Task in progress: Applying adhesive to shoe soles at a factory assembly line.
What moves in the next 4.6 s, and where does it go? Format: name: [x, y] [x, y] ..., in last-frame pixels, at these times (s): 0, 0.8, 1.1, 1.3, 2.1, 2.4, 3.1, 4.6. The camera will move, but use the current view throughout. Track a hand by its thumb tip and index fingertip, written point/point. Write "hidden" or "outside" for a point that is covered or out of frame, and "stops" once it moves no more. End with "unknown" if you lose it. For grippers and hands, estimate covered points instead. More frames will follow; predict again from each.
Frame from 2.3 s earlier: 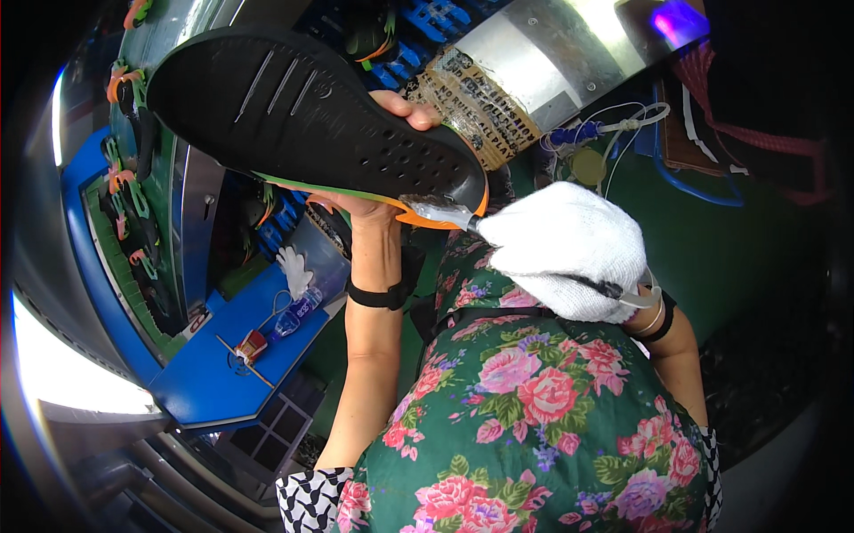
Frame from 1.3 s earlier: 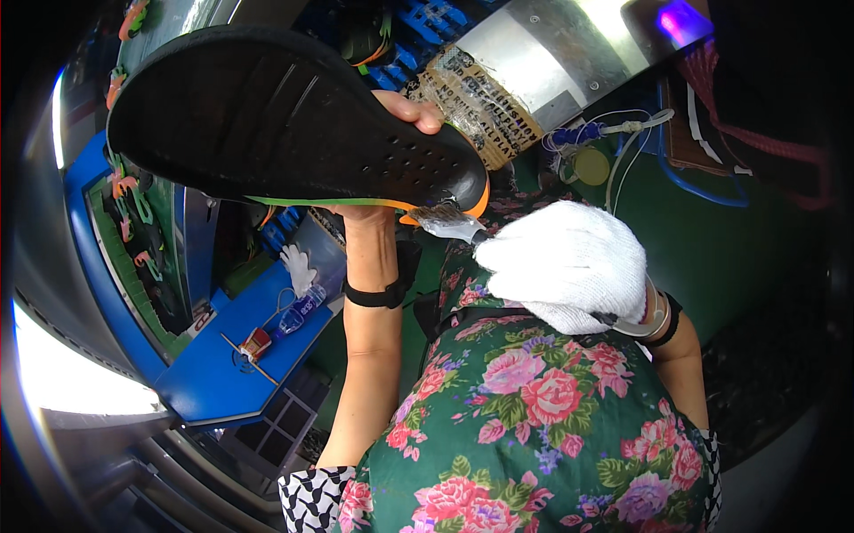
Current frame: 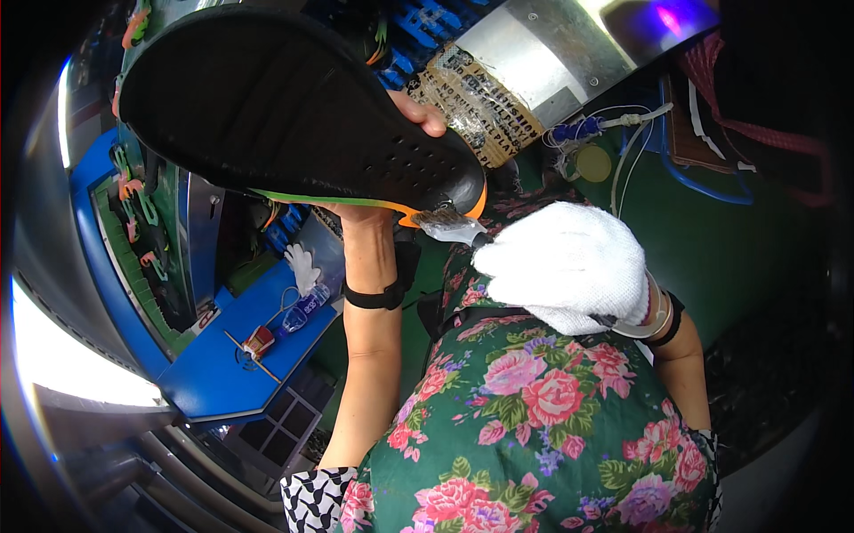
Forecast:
black shoe sole with orange and green trim: [304, 127] [330, 115] [341, 110] [365, 95] [454, 112] [480, 128] [456, 142] [450, 94]
glue brush with feed tube: [486, 243] [495, 224] [504, 245] [490, 205] [476, 246] [473, 236] [502, 132] [432, 147]
left hand: [250, 197]/[401, 115] [260, 198]/[418, 101] [261, 178]/[396, 87] [267, 158]/[403, 76] [347, 87]/[474, 91] [429, 83]/[477, 103] [423, 130]/[464, 118] [402, 136]/[488, 100]
right hand: [515, 286]/[494, 282] [517, 268]/[503, 263] [530, 263]/[526, 251] [512, 244]/[496, 238] [515, 279]/[490, 285] [509, 269]/[484, 273] [506, 154]/[492, 142] [465, 219]/[419, 202]

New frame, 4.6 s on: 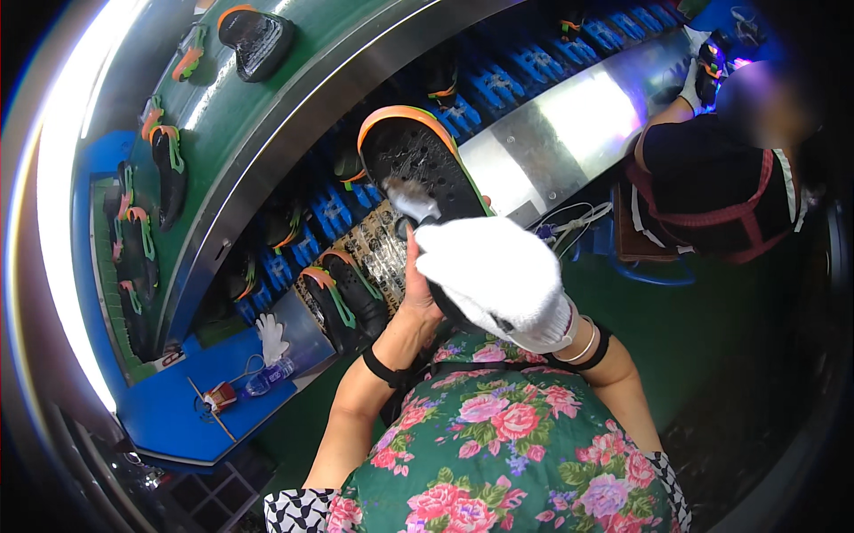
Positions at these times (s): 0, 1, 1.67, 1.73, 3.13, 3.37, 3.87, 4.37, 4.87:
black shoe sole with orange and green trim: [440, 200] [387, 195] [379, 199] [380, 200] [441, 198] [425, 207] [431, 226] [364, 232] [336, 266]
glue brush with feed tube: [440, 229] [435, 268] [435, 295] [442, 314] [431, 305] [442, 304] [469, 164] [522, 236] [532, 219]
left hand: [403, 226]/[465, 207] [353, 214]/[430, 176] [335, 207]/[405, 164] [334, 206]/[406, 165] [381, 205]/[420, 202] [384, 201]/[425, 197] [391, 218]/[448, 214] [330, 247]/[386, 229] [335, 302]/[359, 241]
right hand: [454, 279]/[430, 261] [448, 307]/[432, 297] [458, 324]/[445, 317] [458, 328]/[448, 323] [459, 326]/[438, 321] [454, 312]/[448, 306] [472, 212]/[451, 195] [548, 243]/[558, 230] [552, 224]/[552, 206]

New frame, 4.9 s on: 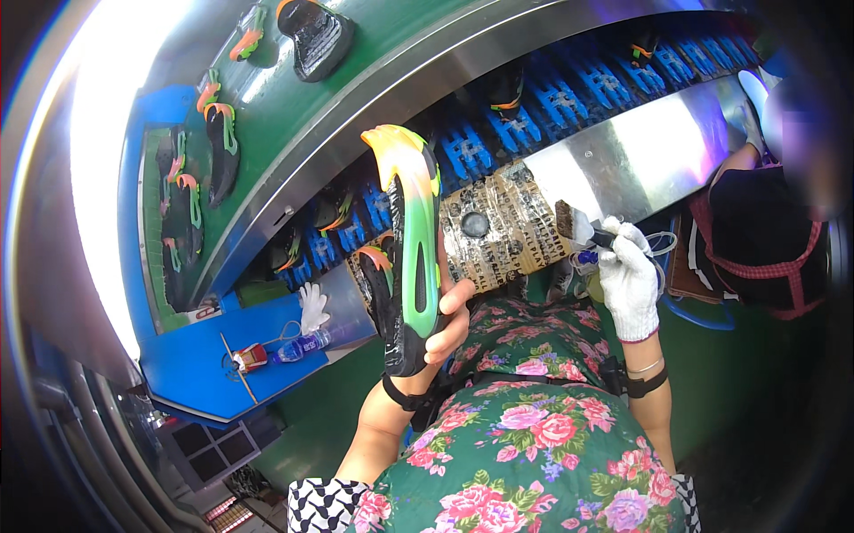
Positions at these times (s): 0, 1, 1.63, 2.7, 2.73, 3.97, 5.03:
black shoe sole with orange and green trim: [408, 251] [412, 273] [444, 254] [444, 262] stops
black shoe sole with orange and green trim: hidden hidden hidden outside outside [450, 158] [510, 205]
glue brush with feed tube: [600, 237] [558, 239] [552, 240] [581, 236] [579, 238] [579, 216] [490, 219]
left hand: [399, 286]/[435, 230] [383, 286]/[423, 268] [427, 282]/[457, 269] outside outside [463, 187]/[484, 165] [435, 230]/[505, 205]
right hand: [618, 245]/[621, 228] [573, 241]/[568, 227] [569, 240]/[564, 226] [589, 247]/[589, 239] [587, 249]/[588, 241] [589, 242]/[598, 230] [501, 267]/[493, 246]

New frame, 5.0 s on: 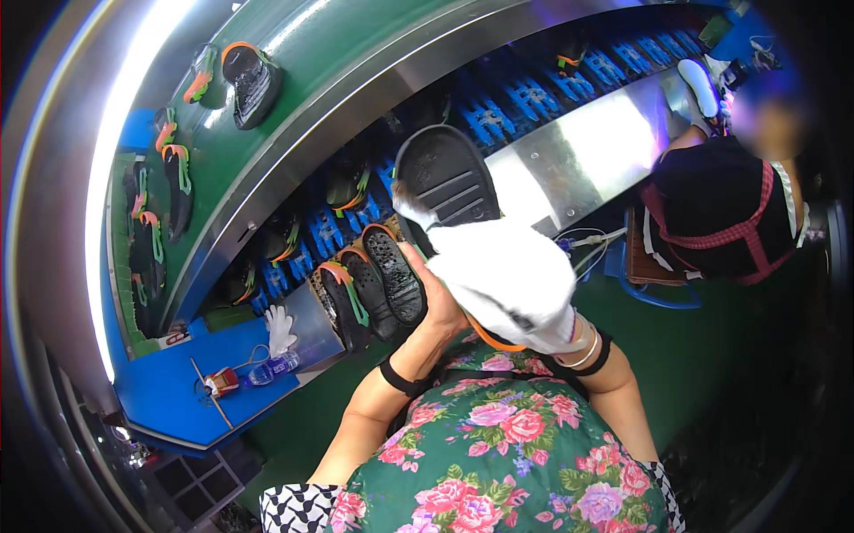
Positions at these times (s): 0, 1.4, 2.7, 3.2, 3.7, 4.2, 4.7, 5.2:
black shoe sole with orange and green trim: [460, 220] [428, 220] [413, 196] [413, 187] [411, 179] [410, 171] [429, 168] [429, 178]
glue brush with feed tube: [443, 233] [456, 265] [482, 279] [496, 268] [490, 270] [494, 266] [482, 279] [494, 282]
left hand: [390, 251]/[455, 220] [378, 237]/[461, 213] [374, 221]/[453, 199] [392, 214]/[453, 192] [390, 202]/[452, 189] [397, 190]/[452, 180] [399, 188]/[469, 177] [368, 199]/[474, 181]
right hand: [458, 277]/[448, 258] [477, 297]/[463, 283] [499, 309]/[494, 296] [511, 295]/[511, 283] [508, 297]/[502, 282] [511, 294]/[506, 282] [506, 316]/[490, 307] [515, 317]/[509, 312]

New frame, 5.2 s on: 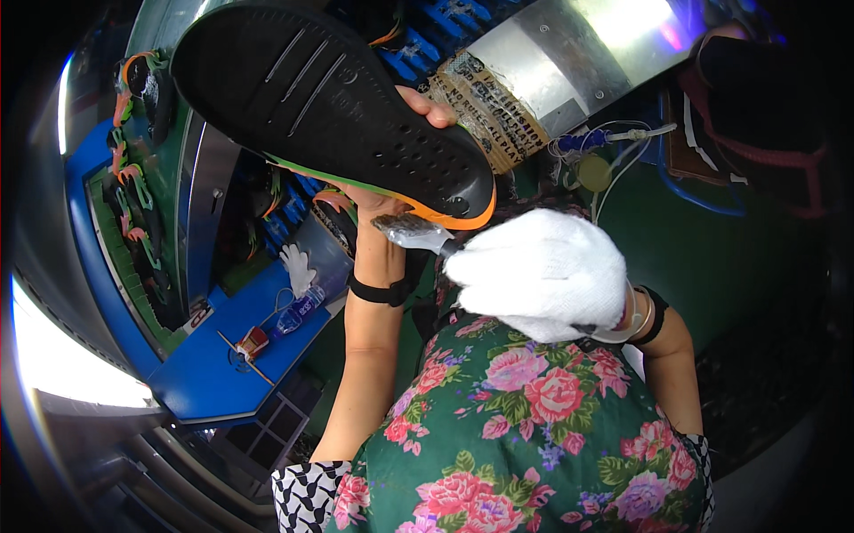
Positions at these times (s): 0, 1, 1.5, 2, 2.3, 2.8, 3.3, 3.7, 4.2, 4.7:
black shoe sole with orange and green trim: [336, 117] [350, 120] [363, 118] [408, 108] [447, 110] [520, 119] [507, 121] [527, 126] [533, 121] [540, 119]
glue brush with feed tube: [454, 248] [492, 246] [508, 248] [508, 223] [512, 235] [511, 238] [559, 181] [589, 111] stops
left hand: [274, 172]/[403, 101] [306, 166]/[421, 112] [353, 138]/[432, 121] [338, 117]/[448, 98] [337, 99]/[483, 71] [445, 74]/[523, 102] [450, 64]/[526, 92] [458, 77]/[551, 94] [467, 82]/[546, 97] [488, 86]/[549, 93]
right hand: [488, 294]/[474, 295] [521, 292]/[507, 292] [539, 286]/[527, 280] [524, 270]/[517, 264] [542, 290]/[528, 285] [541, 281]/[521, 280] [579, 188]/[577, 181] [603, 129]/[604, 111] [601, 135]/[603, 119] [607, 138]/[605, 121]

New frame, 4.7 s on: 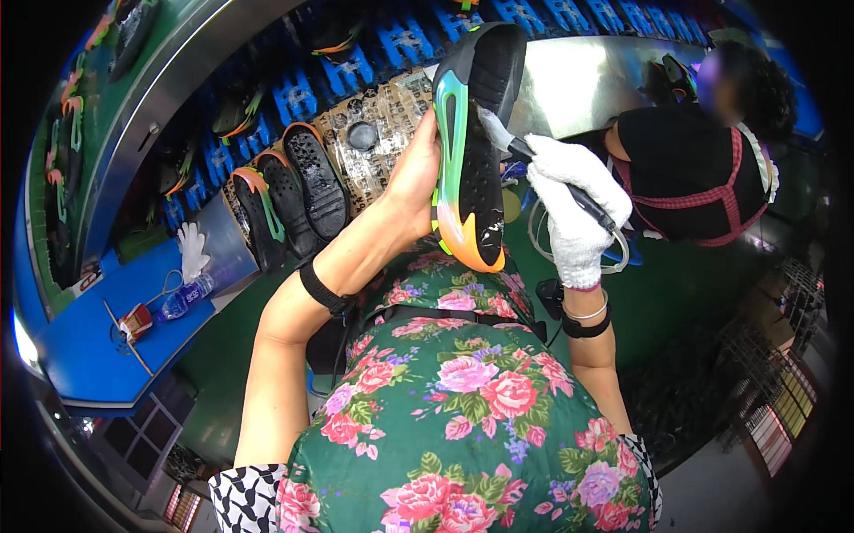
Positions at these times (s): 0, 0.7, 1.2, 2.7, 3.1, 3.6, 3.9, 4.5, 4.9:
black shoe sole with orange and green trim: [474, 147] [434, 152] [447, 95] [398, 74] [397, 51] [367, 66] [371, 66] [402, 73] [448, 95]
glue brush with feed tube: [526, 151] [488, 182] [502, 149] [473, 92] [432, 143] [454, 157] [453, 184] [401, 246] [406, 250]
left hand: [435, 104]/[490, 125] [403, 159]/[424, 149] [380, 107]/[480, 91] [363, 84]/[462, 75] [347, 65]/[467, 54] [319, 67]/[440, 39] [302, 72]/[450, 56] [315, 70]/[441, 78] [329, 87]/[402, 88]
right hand: [536, 176]/[539, 160] [490, 215]/[485, 193] [514, 208]/[508, 170] [467, 168]/[458, 137] [436, 201]/[425, 178] [468, 206]/[463, 191] [468, 226]/[463, 209] [432, 292]/[408, 282] [436, 292]/[414, 281]

